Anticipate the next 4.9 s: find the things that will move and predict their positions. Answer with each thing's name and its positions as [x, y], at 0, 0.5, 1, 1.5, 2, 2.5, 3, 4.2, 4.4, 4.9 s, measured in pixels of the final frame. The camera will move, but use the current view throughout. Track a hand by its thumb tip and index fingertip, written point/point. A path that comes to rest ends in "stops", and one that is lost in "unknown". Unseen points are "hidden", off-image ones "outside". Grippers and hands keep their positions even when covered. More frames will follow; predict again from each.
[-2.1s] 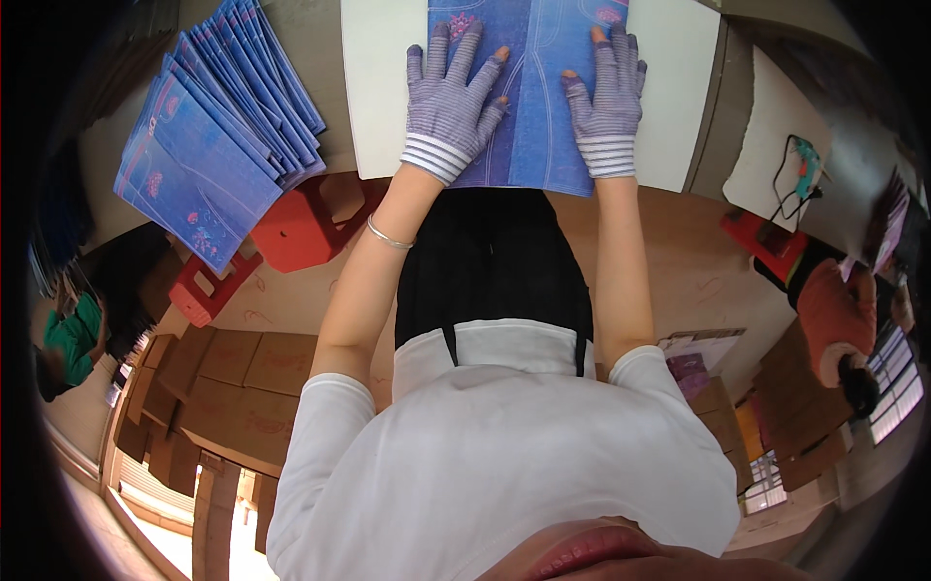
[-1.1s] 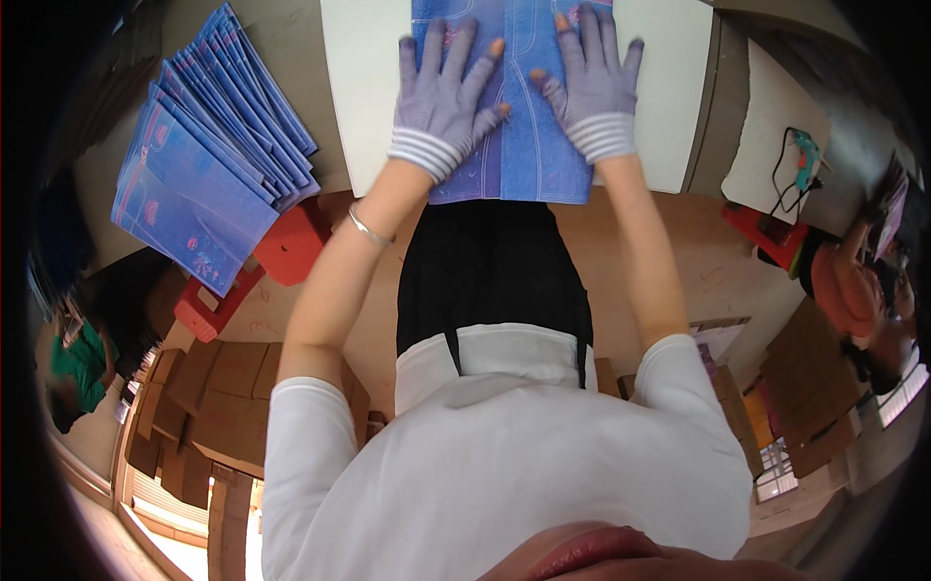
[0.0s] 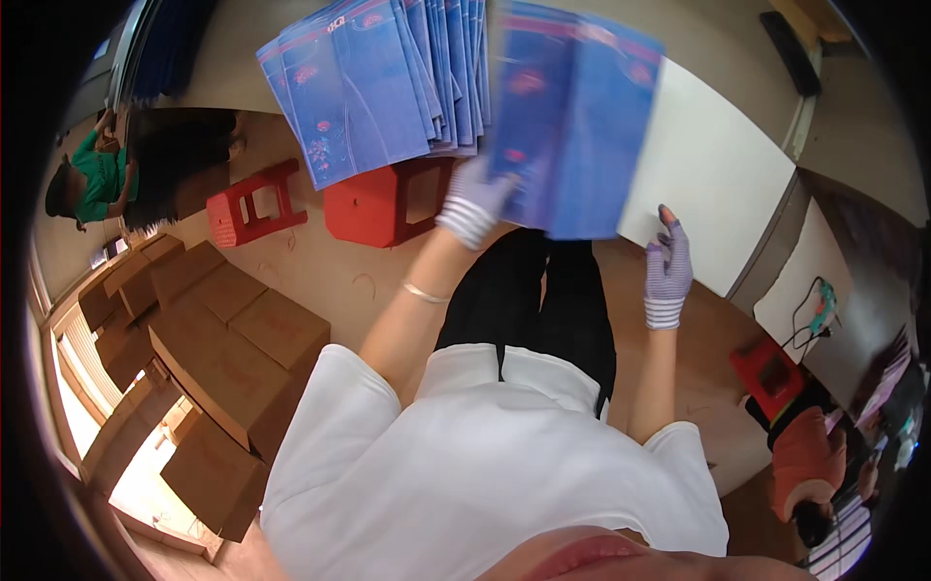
jeans-print paper sheet with white back: [570, 119] [351, 85] [351, 85] [351, 85] [351, 85] [351, 85] [351, 85] [351, 85] [351, 85] hidden
jeans-print paper sheet with white back: [669, 153] [669, 153] [690, 175] [670, 171] [654, 163] [651, 164] [649, 161] [656, 158] [637, 146] [357, 87]
left hand: [529, 176]/[526, 160] [445, 121]/[438, 86] [549, 123]/[522, 90] [608, 141]/[611, 115] [631, 171]/[652, 135] [629, 166]/[649, 137] [631, 168]/[652, 137] [574, 163]/[554, 134] [569, 182]/[563, 161] [342, 126]/[326, 109]
right hand: [655, 242]/[666, 212] [748, 241]/[771, 241] [771, 270]/[778, 259] [724, 216]/[740, 190] [664, 181]/[698, 147] [658, 180]/[692, 145] [657, 176]/[688, 143] [688, 246]/[705, 222] [665, 241]/[679, 213] [744, 243]/[767, 238]

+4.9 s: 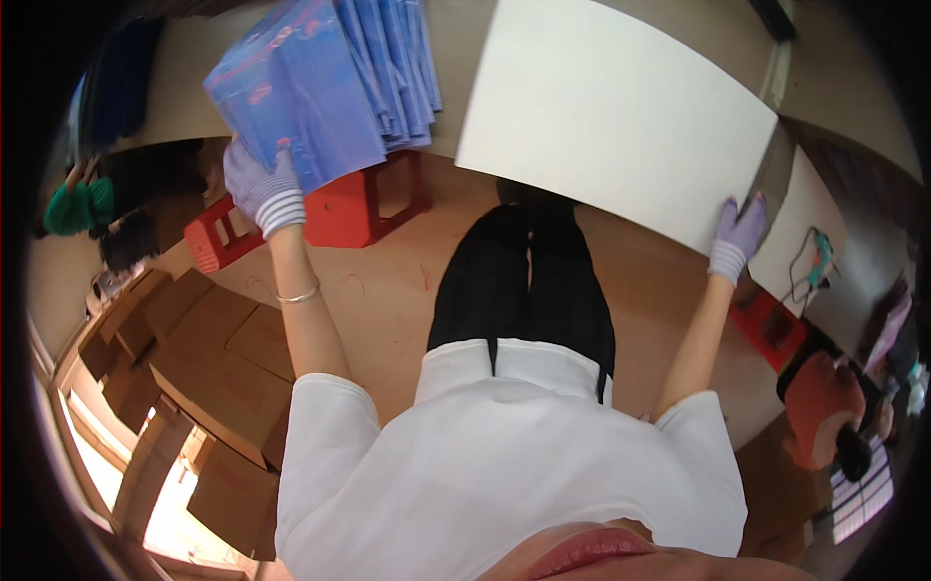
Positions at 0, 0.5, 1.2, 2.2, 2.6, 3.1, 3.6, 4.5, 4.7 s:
jeans-print paper sheet with white back: [618, 113] [640, 124] [630, 129] [600, 127] [599, 128] [598, 133] [607, 115] [296, 109] [296, 109]
left hand: [288, 143]/[270, 129] [511, 135]/[491, 90] [591, 119]/[591, 75] unknown
right hand: [728, 198]/[752, 190] [756, 229]/[764, 218] [677, 154]/[710, 125] [618, 123]/[648, 89] [616, 124]/[643, 90] [615, 122]/[629, 82] [642, 198]/[660, 169] [734, 181]/[761, 182] [745, 203]/[765, 196]

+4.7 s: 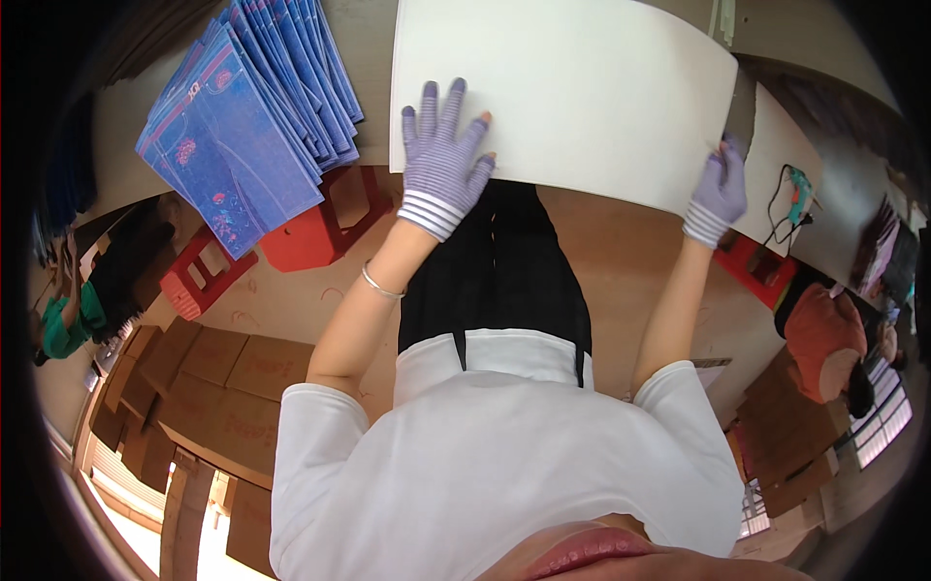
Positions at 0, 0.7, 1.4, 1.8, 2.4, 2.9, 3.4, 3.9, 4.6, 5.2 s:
jeans-print paper sheet with white back: [567, 90] [570, 97] [550, 95] [549, 95] [540, 96] [546, 86] [332, 100] [215, 149] stops
jeans-print paper sheet with white back: hidden hidden hidden hidden hidden hidden [549, 86] [549, 86] [578, 100] [567, 97]
left hand: [481, 151]/[477, 105] [530, 100]/[525, 48] [529, 103]/[538, 60] [531, 103]/[541, 57] [546, 23]/outside [493, 238]/[500, 206] [325, 174]/[317, 167] [440, 131]/[428, 92] [389, 72]/[380, 66] [537, 99]/[550, 56]
right hand: [711, 154]/[732, 143] [623, 102]/[652, 63] [572, 85]/[601, 46] [570, 84]/[592, 46] [585, 22]/outside [549, 249]/[553, 212] [557, 164]/[550, 120] [702, 135]/[727, 131] [730, 149]/[736, 140] [586, 90]/[631, 49]

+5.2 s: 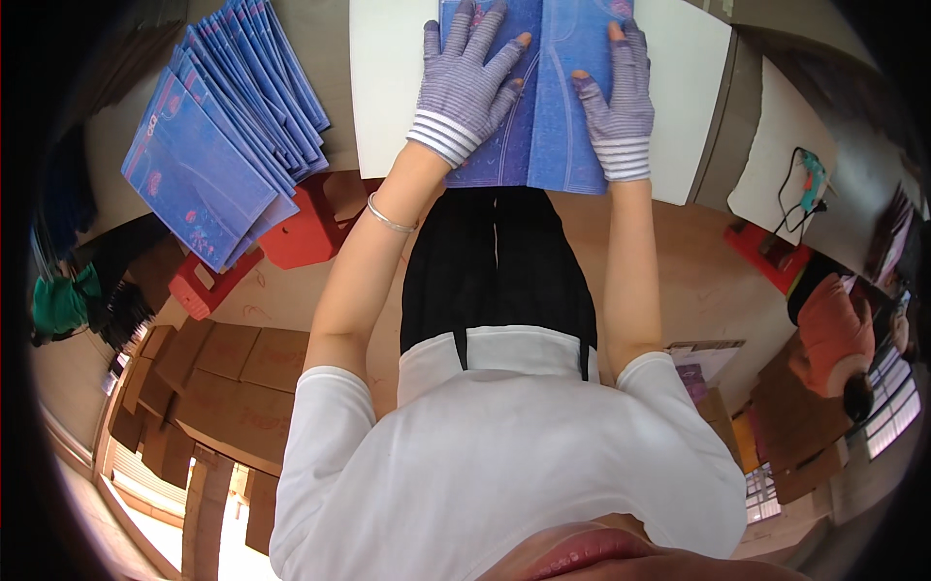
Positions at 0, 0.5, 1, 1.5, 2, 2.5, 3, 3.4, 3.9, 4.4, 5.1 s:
jeans-print paper sheet with white back: [538, 84] [532, 81] [530, 81] [532, 85] [527, 74] [305, 116] [204, 176] stops
jeans-print paper sheet with white back: hidden hidden hidden hidden hidden [532, 67] [532, 67] [546, 77] [550, 79] [547, 78] [535, 79]
left hand: [514, 86]/[525, 38] [509, 84]/[517, 35] [511, 83]/[517, 33] outside [457, 222]/[469, 196] [295, 187]/[294, 184] [407, 138]/[392, 101] [453, 133]/[458, 96] [366, 78]/[358, 72] [508, 86]/[504, 33] [508, 91]/[514, 39]
right hand: [567, 73]/[616, 24] [562, 67]/[594, 25] [554, 66]/[585, 24] outside [555, 248]/[557, 210] [620, 170]/[622, 136] [699, 125]/[729, 120] [701, 129]/[723, 126] [727, 134]/[731, 125] [588, 81]/[631, 43] [563, 63]/[604, 21]

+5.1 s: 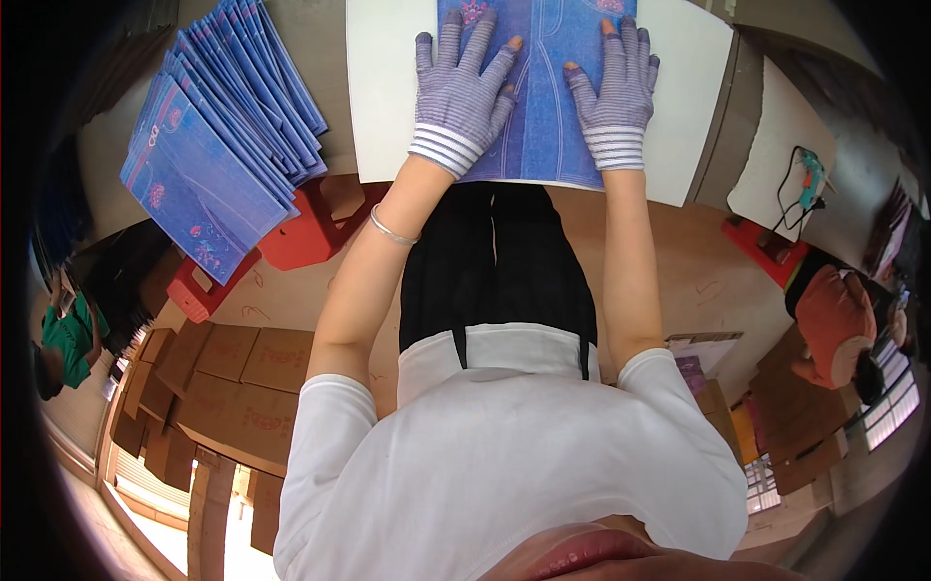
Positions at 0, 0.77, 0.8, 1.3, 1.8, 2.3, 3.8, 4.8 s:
jeans-print paper sheet with white back: [535, 80] [528, 83] [530, 77] [535, 66] [201, 167] stops
jeans-print paper sheet with white back: hidden hidden hidden hidden [532, 64] [543, 78] [558, 87] [546, 88]
left hand: [508, 92]/[513, 38] [516, 47]/[514, 2] [513, 87]/[522, 36] [439, 127]/[409, 98] [221, 245]/[209, 235] [494, 152]/[481, 105] [538, 91]/[545, 40] [541, 88]/[548, 38]
right hand: [563, 63]/[606, 21] [565, 27]/outside [556, 64]/[570, 20] [639, 166]/[644, 135] [648, 161]/[655, 131] [689, 125]/[716, 117] [604, 88]/[636, 49] [593, 86]/[625, 47]

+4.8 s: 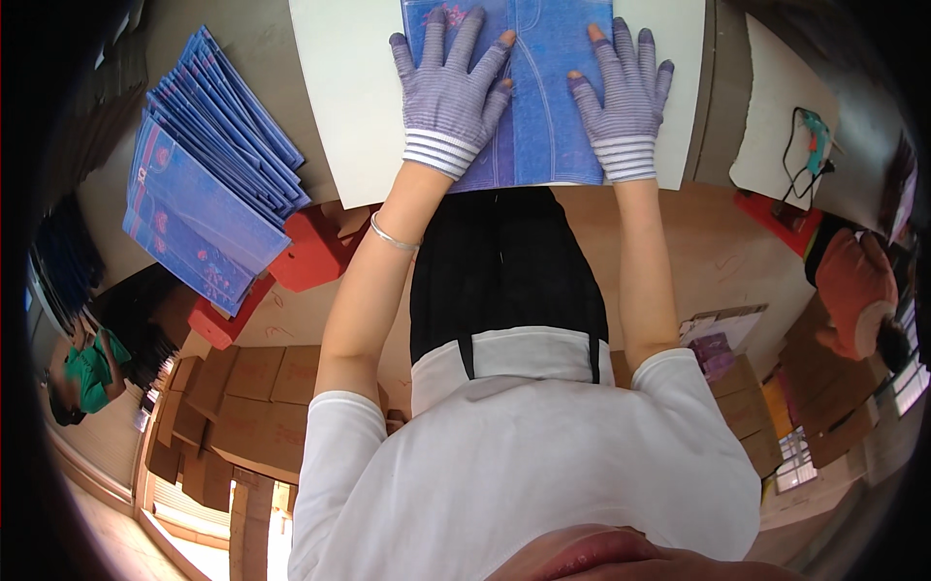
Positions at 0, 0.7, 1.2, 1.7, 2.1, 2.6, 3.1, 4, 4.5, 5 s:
jeans-print paper sheet with white back: [515, 84] [509, 90] [521, 65] [201, 224] [190, 232] stops
jeans-print paper sheet with white back: hidden hidden hidden [500, 60] [517, 68] [515, 78] [506, 84] [521, 77] [517, 78] [511, 76]
left hand: [507, 86]/[503, 32] [496, 23]/outside [431, 143]/[404, 114] [223, 292]/[215, 287] [413, 168]/[400, 125] [326, 136]/[311, 124] [458, 96]/[427, 41] [500, 94]/[483, 33] [504, 91]/[484, 32] [510, 60]/[484, 1]
right hand: [563, 74]/[589, 27] [530, 35]/outside [622, 151]/[616, 119] [666, 132]/[672, 100] [675, 104]/[708, 88] [726, 125]/[730, 105] [562, 92]/[590, 23] [565, 63]/[594, 15] [559, 64]/[585, 16] [544, 31]/outside

